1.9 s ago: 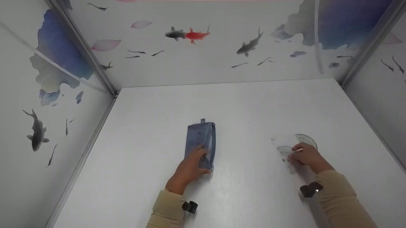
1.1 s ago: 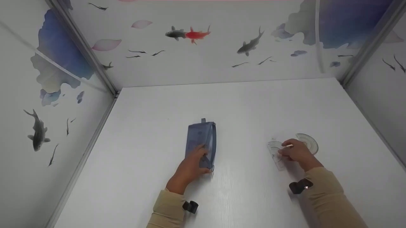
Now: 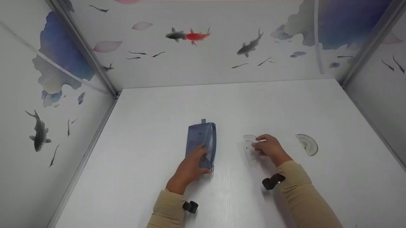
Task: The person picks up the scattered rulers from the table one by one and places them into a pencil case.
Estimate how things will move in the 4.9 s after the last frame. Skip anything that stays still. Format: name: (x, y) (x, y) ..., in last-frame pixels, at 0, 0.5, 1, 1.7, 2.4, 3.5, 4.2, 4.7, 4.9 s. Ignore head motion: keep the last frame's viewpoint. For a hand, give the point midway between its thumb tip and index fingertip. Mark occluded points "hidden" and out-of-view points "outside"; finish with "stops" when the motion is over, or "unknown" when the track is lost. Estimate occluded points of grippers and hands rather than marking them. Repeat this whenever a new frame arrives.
clear plastic protractor: (251, 148) (239, 147) (228, 147) (220, 148) (216, 148) hidden hidden hidden hidden
right hand: (256, 142) (244, 141) (234, 141) (225, 141) (221, 141) (215, 143) (211, 144) (214, 142) (215, 141)

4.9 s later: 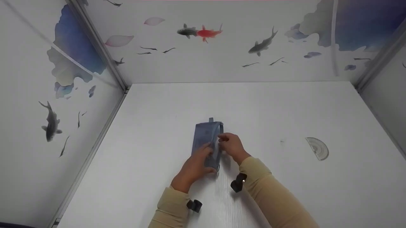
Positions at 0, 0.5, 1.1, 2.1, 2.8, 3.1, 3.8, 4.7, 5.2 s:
right hand: (222, 140) (227, 137) (239, 139) (255, 137) (269, 136) (276, 136) (292, 136) (309, 137) (314, 138)

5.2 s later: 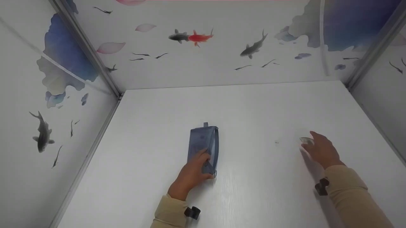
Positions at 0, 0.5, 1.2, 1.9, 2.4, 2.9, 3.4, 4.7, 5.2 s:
yellowish translucent protractor: (307, 142) (307, 142) (310, 145) (309, 144) (309, 145) (308, 146) (308, 147) (306, 150) (299, 149)

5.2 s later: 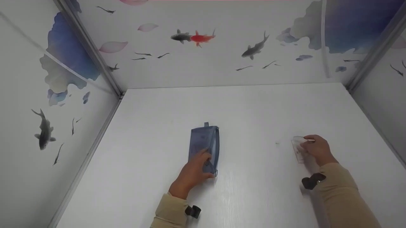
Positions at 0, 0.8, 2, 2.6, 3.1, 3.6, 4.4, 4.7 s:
yellowish translucent protractor: (299, 149) (283, 146) (266, 145) (255, 145) (245, 146) (236, 149) (224, 151) (222, 152)
right hand: (304, 141) (287, 137) (270, 136) (260, 136) (250, 137) (241, 139) (228, 141) (224, 142)

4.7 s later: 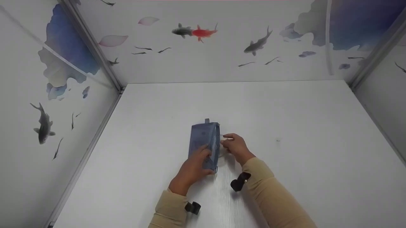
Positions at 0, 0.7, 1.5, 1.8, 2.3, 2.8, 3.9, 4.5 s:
right hand: (225, 139) (221, 141) (220, 142) (219, 142) (217, 142) (219, 140) (243, 137) (254, 138)

